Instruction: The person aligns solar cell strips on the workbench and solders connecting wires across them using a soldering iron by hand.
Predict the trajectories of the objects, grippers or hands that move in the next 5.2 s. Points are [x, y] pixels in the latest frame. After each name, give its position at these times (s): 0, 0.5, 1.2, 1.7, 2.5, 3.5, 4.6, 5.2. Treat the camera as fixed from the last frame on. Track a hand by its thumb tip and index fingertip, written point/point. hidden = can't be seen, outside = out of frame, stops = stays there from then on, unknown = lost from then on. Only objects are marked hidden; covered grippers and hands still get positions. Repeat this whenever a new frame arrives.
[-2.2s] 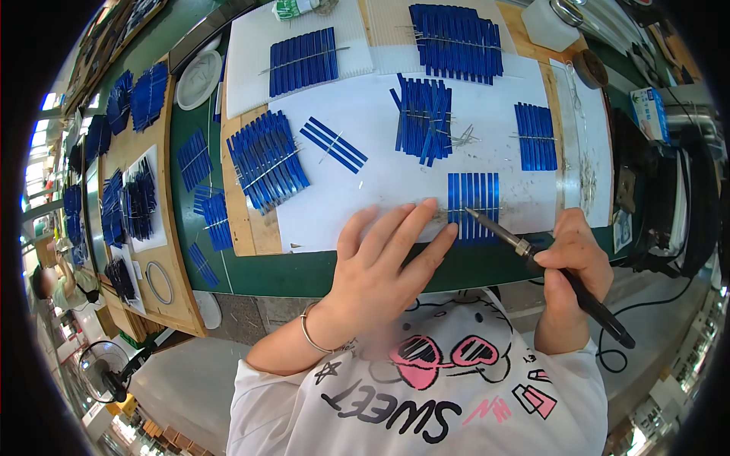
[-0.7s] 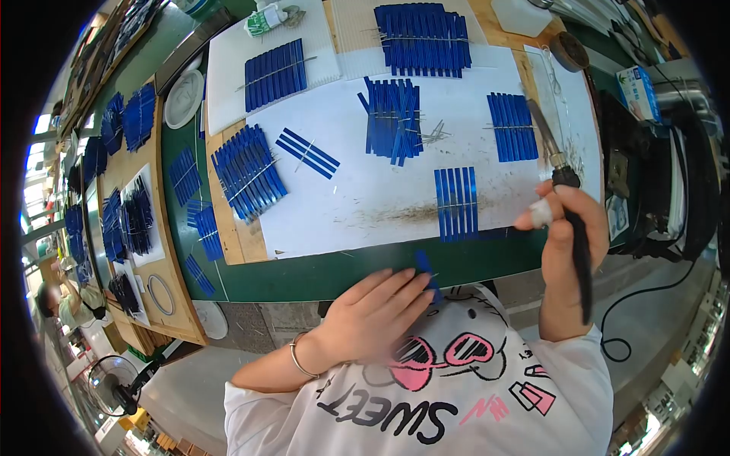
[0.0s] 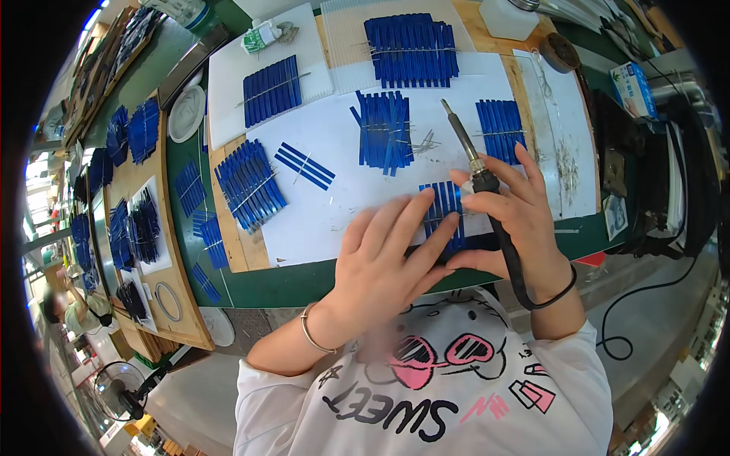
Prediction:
soldering iron with black handle: [487, 190] [496, 187] [527, 179] [529, 178] [528, 178] [507, 214] [535, 260] [549, 190]
wired row of blue solar cell strips: [443, 215] [442, 215] [393, 142] stops
wired row of blue solar cell strips: hidden hidden hidden [416, 48] [412, 49] [428, 212] [422, 213] [405, 221]
left hand: [443, 261]/[450, 219] [440, 261]/[445, 212] [399, 167]/[387, 87] [417, 86]/[414, 18] [417, 87]/[405, 22] [422, 268]/[435, 207] [426, 263]/[446, 228] [411, 270]/[418, 230]
right hand: [453, 258]/[464, 202] [455, 256]/[472, 197] [484, 222]/[506, 180] [486, 220]/[506, 183] [487, 216]/[508, 182] [481, 237]/[488, 225] [518, 257]/[526, 252] [542, 211]/[553, 181]

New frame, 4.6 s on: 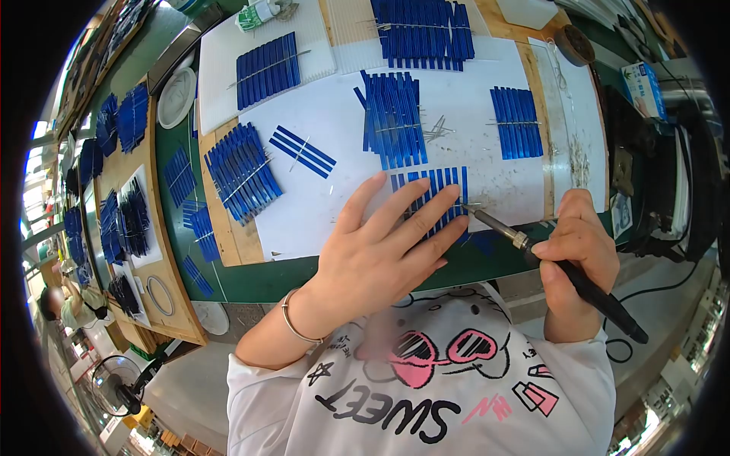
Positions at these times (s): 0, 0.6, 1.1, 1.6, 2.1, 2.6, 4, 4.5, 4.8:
soldering iron with black handle: [550, 262] [565, 189] [561, 193] [560, 189] [505, 194] [530, 189] [457, 194] stops
wired row of blue solar cell strips: [429, 205] [412, 214] [407, 197] [407, 206] [407, 208] [414, 210] [427, 217] stops
left hand: [431, 259]/[455, 222] [416, 266]/[426, 224] [461, 254]/[461, 198] [451, 264]/[466, 229] [446, 267]/[462, 238] [417, 278]/[400, 216] [410, 266]/[408, 216] [415, 259]/[408, 214] [417, 257]/[410, 211]
right hand: [532, 258]/[542, 253] [557, 210]/[570, 179] [537, 213]/[544, 174] [536, 210]/[541, 176] [492, 203]/[483, 194] [486, 222]/[503, 187] [421, 256]/[427, 201] stops

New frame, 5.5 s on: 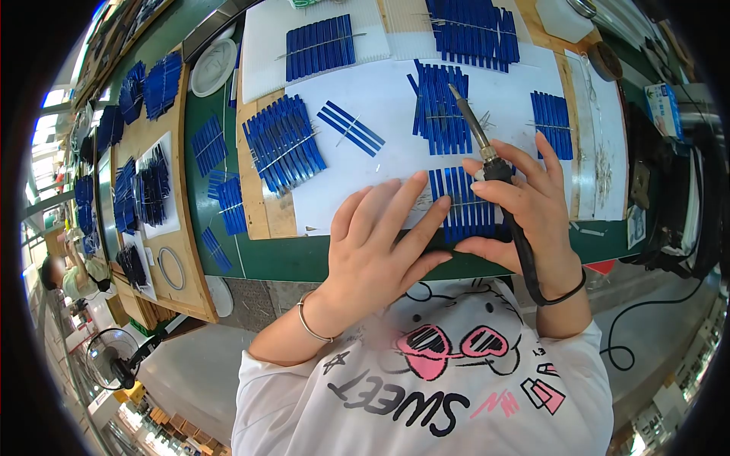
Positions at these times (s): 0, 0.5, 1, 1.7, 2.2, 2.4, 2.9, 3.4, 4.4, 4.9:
soldering iron with black handle: [501, 182] [540, 262] [532, 261] [598, 189] [580, 187] [574, 187] [577, 187] stops
wired row of blue solar cell strips: [463, 204] [464, 202] [465, 202] [469, 201] [469, 201] [469, 196] [471, 210] [336, 165] [451, 109] [451, 109]
narrow blue solar cell offcut: hidden [435, 201] [436, 200] [443, 252] hidden hidden hidden hidden hidden hidden
left hand: [442, 253]/[441, 200] [425, 249]/[423, 208] [439, 248]/[429, 183] [430, 301]/[444, 268] [460, 280]/[490, 262] [468, 267]/[491, 223] [463, 247]/[467, 162] [241, 191]/[384, 123] [467, 227]/[483, 171] [462, 176]/[463, 114]
right hand: [460, 246]/[475, 188] [531, 265]/[529, 253] [524, 258]/[515, 251] [590, 206]/[604, 174] [569, 195]/[583, 168] [564, 194]/[577, 166] [563, 191]/[579, 169] stops

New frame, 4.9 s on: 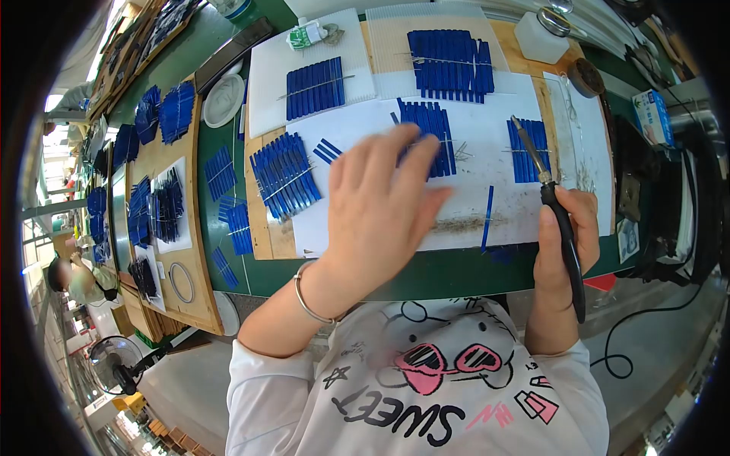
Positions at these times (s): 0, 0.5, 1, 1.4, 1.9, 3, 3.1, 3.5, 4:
soldering iron with black handle: [553, 203] [520, 217] [548, 189] [579, 202] [587, 220] [591, 217] [592, 219] [649, 203] [638, 115]
single blue solar cell strip: [487, 219] [460, 215] stops
left hand: [439, 204]/[435, 148] [452, 283]/[466, 231] [449, 300]/[470, 287] [478, 301]/[501, 268] [481, 265]/[504, 251] [487, 295]/[505, 281] [490, 304]/[511, 284] [524, 307]/[533, 240] [505, 313]/[531, 284]
right hand: [540, 210]/[552, 187] [492, 249]/[501, 211] [523, 216]/[526, 188] [559, 216]/[566, 193] [567, 221]/[576, 207] [572, 223]/[578, 209] [573, 224]/[580, 211] [650, 199]/[651, 168] [628, 101]/[620, 87]

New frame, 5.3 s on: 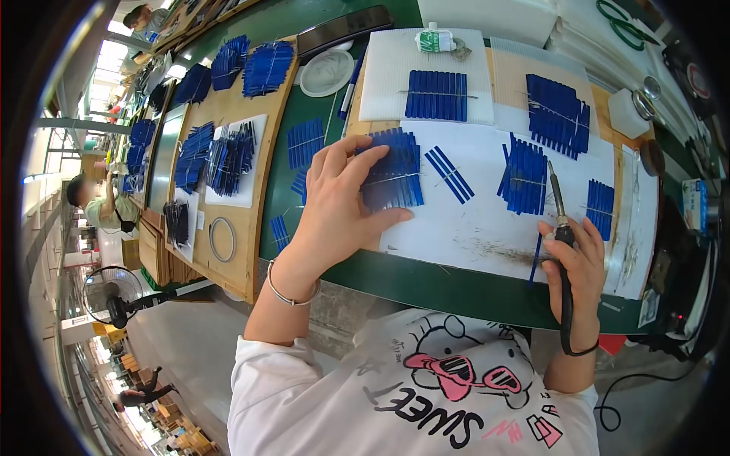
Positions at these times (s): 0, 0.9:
wired row of blue solar cell strips: [390, 174] [514, 249]
left hand: [398, 215]/[383, 152] [495, 290]/[522, 225]
right hand: [543, 256]/[548, 244] [524, 291]/[556, 241]

